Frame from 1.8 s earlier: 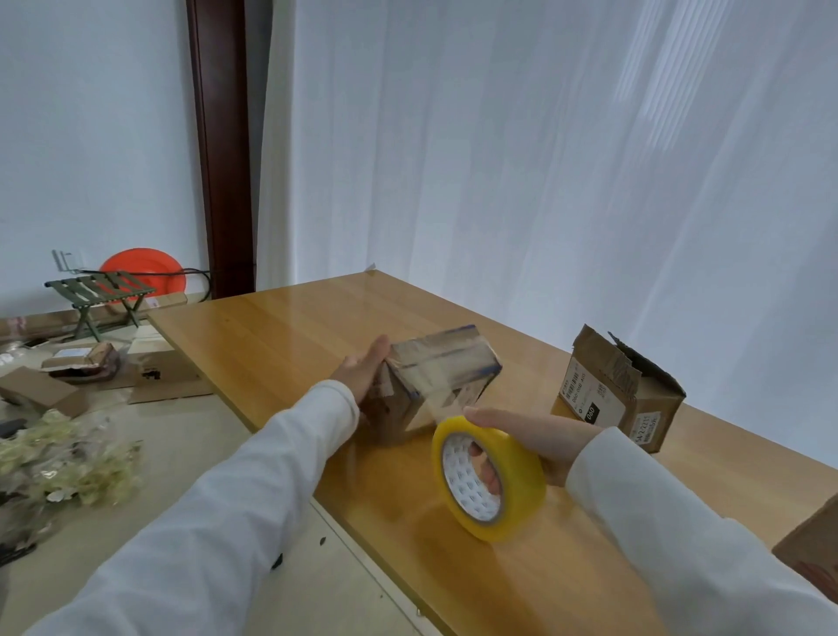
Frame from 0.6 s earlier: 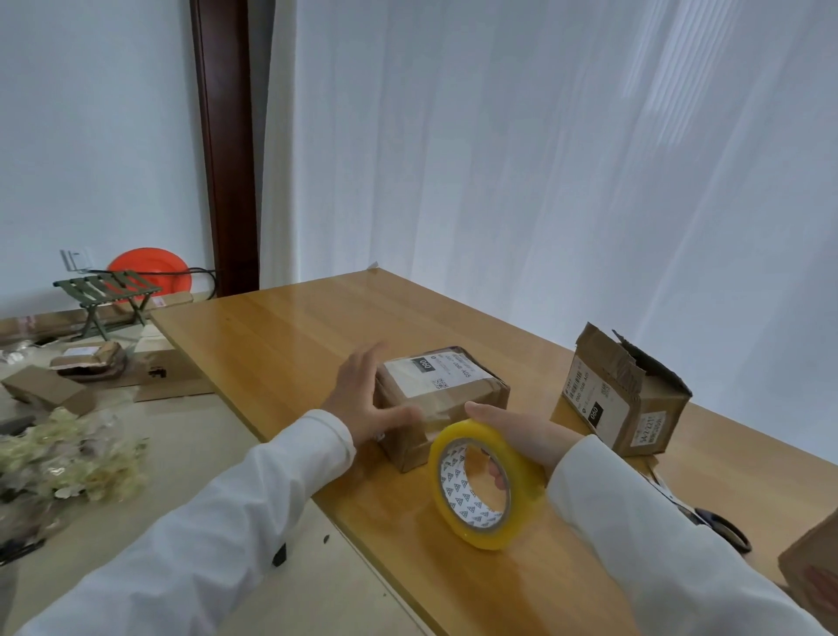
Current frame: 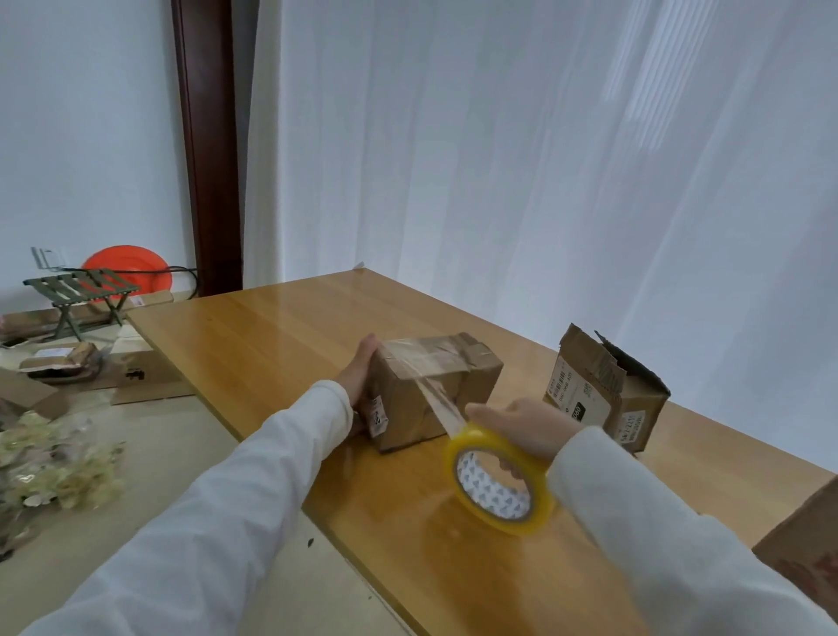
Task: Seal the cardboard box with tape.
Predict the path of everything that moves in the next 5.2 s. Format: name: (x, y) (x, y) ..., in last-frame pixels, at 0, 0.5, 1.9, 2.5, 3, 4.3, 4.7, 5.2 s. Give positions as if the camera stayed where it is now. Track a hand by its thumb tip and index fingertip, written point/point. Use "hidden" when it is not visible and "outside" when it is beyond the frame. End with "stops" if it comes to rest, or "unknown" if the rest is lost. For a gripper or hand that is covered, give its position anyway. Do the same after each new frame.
closed cardboard box with blue trim: (429, 389) (439, 394) (457, 405) (450, 472) (470, 451) (492, 489) stops
yellow tape roll: (500, 480) (500, 483) (527, 484) (568, 474) (588, 472) stops
black-handled scissors: (674, 514) (674, 514) (674, 514) (674, 514) (658, 502) (595, 525) (561, 509) (550, 501)
left hand: (380, 333)/(388, 368) (428, 385)/(409, 345) (437, 370)/(421, 352) (474, 409)/(461, 347) (540, 424)/(506, 427) (516, 401)/(543, 401) (518, 375)/(533, 375) (489, 368)/(490, 355)
right hand: (466, 396)/(486, 453) (469, 402)/(484, 456) (478, 413)/(504, 446) (545, 411)/(555, 417) (649, 506)/(681, 525) (632, 530)/(564, 543) (562, 488)/(540, 515) (538, 483)/(537, 510)

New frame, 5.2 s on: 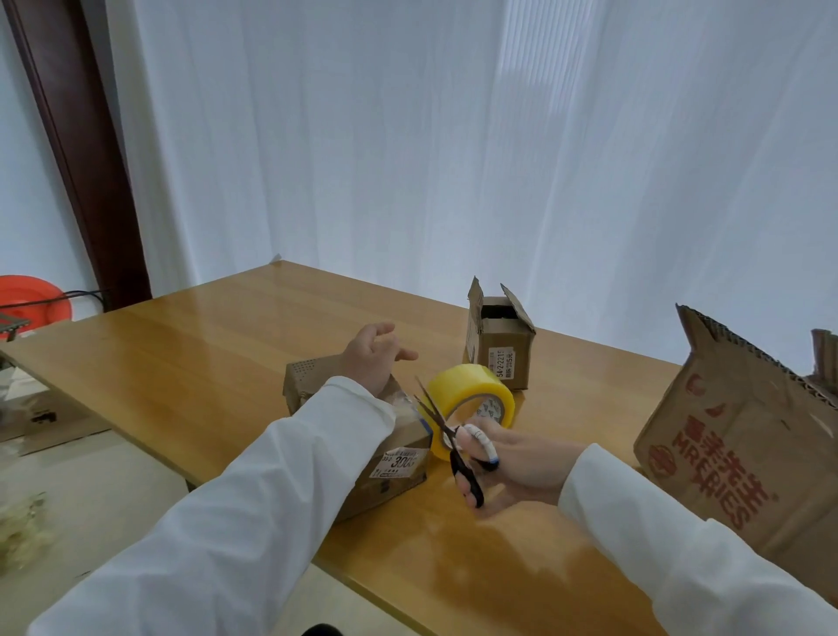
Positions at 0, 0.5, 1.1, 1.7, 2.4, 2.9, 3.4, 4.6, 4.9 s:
closed cardboard box with blue trim: (377, 439) (369, 429) (352, 412) (347, 430) stops
yellow tape roll: (467, 407) (467, 407) (467, 407) (464, 411) (476, 397) (437, 333) (319, 281) (367, 325) (387, 340)
black-handled scissors: (453, 441) (556, 350) (541, 441) stops
left hand: (392, 334)/(395, 322) (431, 380)/(409, 349) (444, 416)/(420, 374) (440, 390)/(422, 350) (447, 337)/(442, 341) (355, 276)/(367, 287) (294, 311)/(322, 341) (275, 320)/(269, 342) (288, 351)/(282, 372)
right hand: (441, 427)/(445, 452) (580, 333)/(518, 364) (503, 396)/(508, 361) (442, 426)/(440, 421) (458, 410)/(443, 410) (448, 293)/(449, 305) (322, 288)/(334, 240) (342, 308)/(377, 308) (354, 314)/(410, 325)

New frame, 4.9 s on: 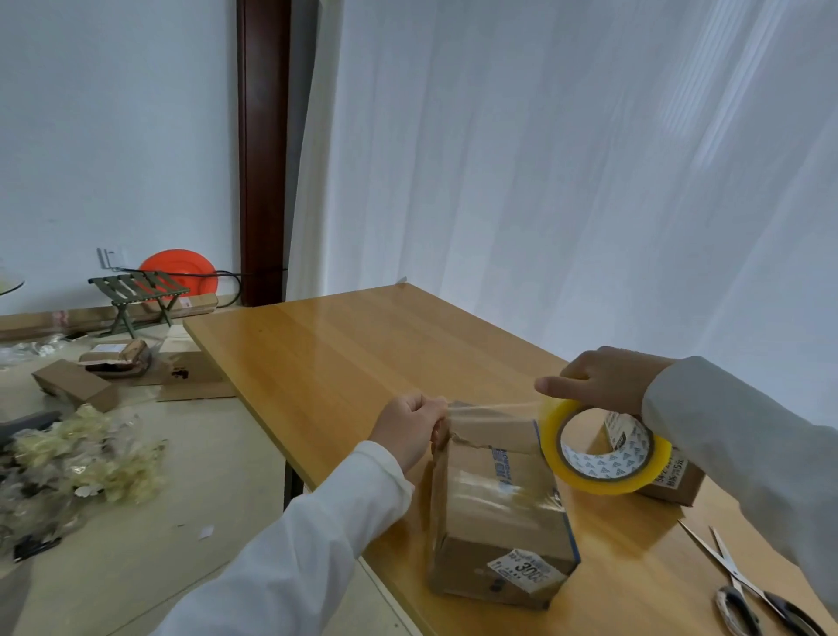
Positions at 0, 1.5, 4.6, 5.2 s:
closed cardboard box with blue trim: (500, 509) (483, 500) hidden (444, 459)
yellow tape roll: (605, 439) (591, 479) hidden (550, 526)
left hand: (443, 398)/(438, 421) (439, 430)/(421, 432) unknown
right hand: (528, 379)/(586, 405) (548, 417)/(580, 447) unknown

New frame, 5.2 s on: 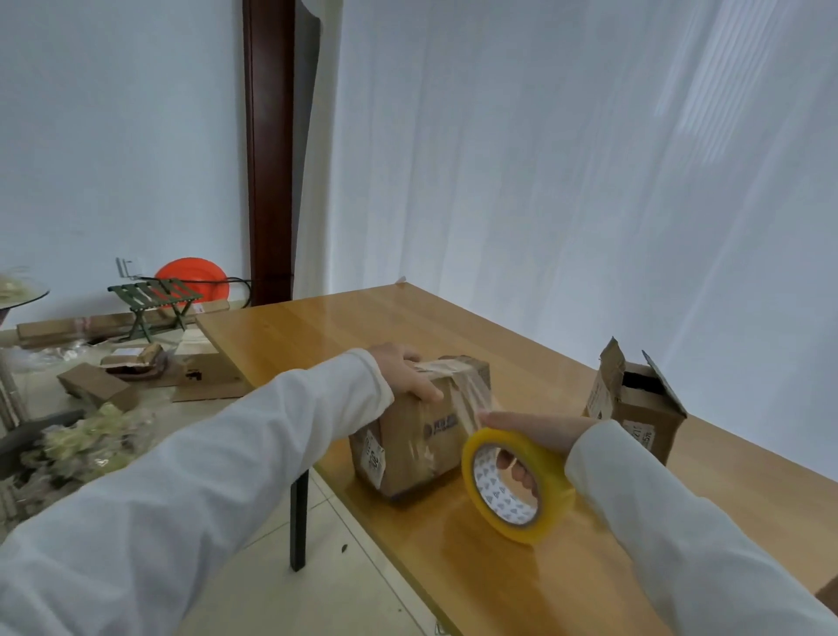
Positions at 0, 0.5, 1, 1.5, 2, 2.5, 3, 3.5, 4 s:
closed cardboard box with blue trim: (422, 426) (421, 437) (419, 428) (434, 441) (438, 437) (435, 425) (433, 420) (435, 422) (426, 423)
yellow tape roll: (516, 484) (519, 486) (529, 422) (537, 497) (558, 452) (535, 494) (526, 483) (525, 486) (530, 492)
left hand: (443, 394)/(423, 357) (420, 391)/(396, 357) (449, 394)/(418, 382) (434, 384)/(408, 399) (467, 435)/(455, 371) (461, 402)/(440, 358) (461, 396)/(472, 365) (459, 405)/(464, 361) (450, 407)/(460, 361)
right hand: (472, 416)/(500, 467) (473, 426)/(500, 474) (514, 366)/(522, 404) (483, 436)/(506, 469) (520, 379)/(540, 422) (502, 420)/(509, 471) (501, 418)/(515, 468) (499, 417)/(510, 465) (499, 428)/(510, 468)

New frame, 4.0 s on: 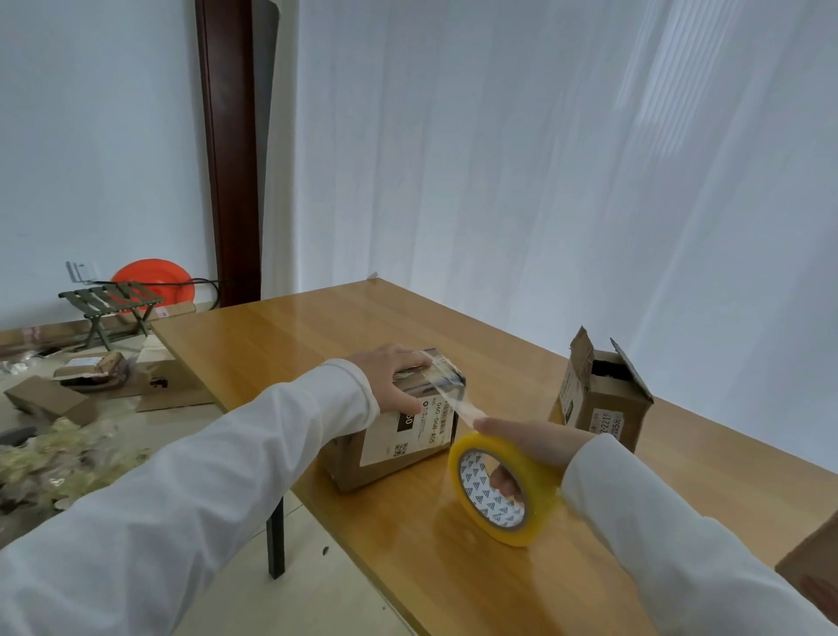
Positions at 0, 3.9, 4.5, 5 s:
closed cardboard box with blue trim: (397, 424) (428, 428) (420, 423) (411, 441)
yellow tape roll: (503, 488) (568, 490) (543, 475) (526, 484)
left hand: (420, 406)/(430, 358) (454, 408)/(431, 350) (449, 395)/(425, 361) unknown
right hand: (470, 425)/(483, 465) (503, 425)/(525, 446) (497, 407)/(505, 436) unknown

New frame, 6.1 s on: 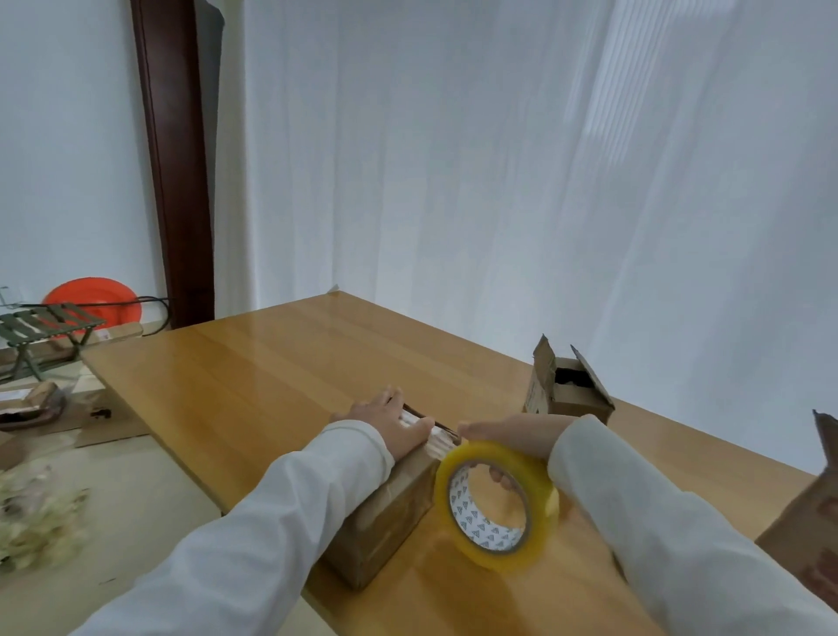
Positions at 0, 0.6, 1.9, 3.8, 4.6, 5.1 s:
closed cardboard box with blue trim: (386, 498) (383, 492) (379, 470) (388, 511) (388, 517) (396, 525)
yellow tape roll: (495, 504) (491, 525) (462, 496) (514, 488) (508, 476) (508, 476)
black-handled scissors: (623, 561) (623, 561) (623, 561) (623, 561) (646, 523) (660, 498)
left hand: (430, 417)/(401, 386) (442, 471)/(390, 394) (448, 421)/(407, 375) (443, 413)/(422, 423) (468, 451)/(418, 430) (468, 440)/(479, 444)
right hand: (453, 429)/(470, 473) (445, 457)/(458, 461) (441, 437)/(446, 473) (476, 423)/(522, 452) unknown

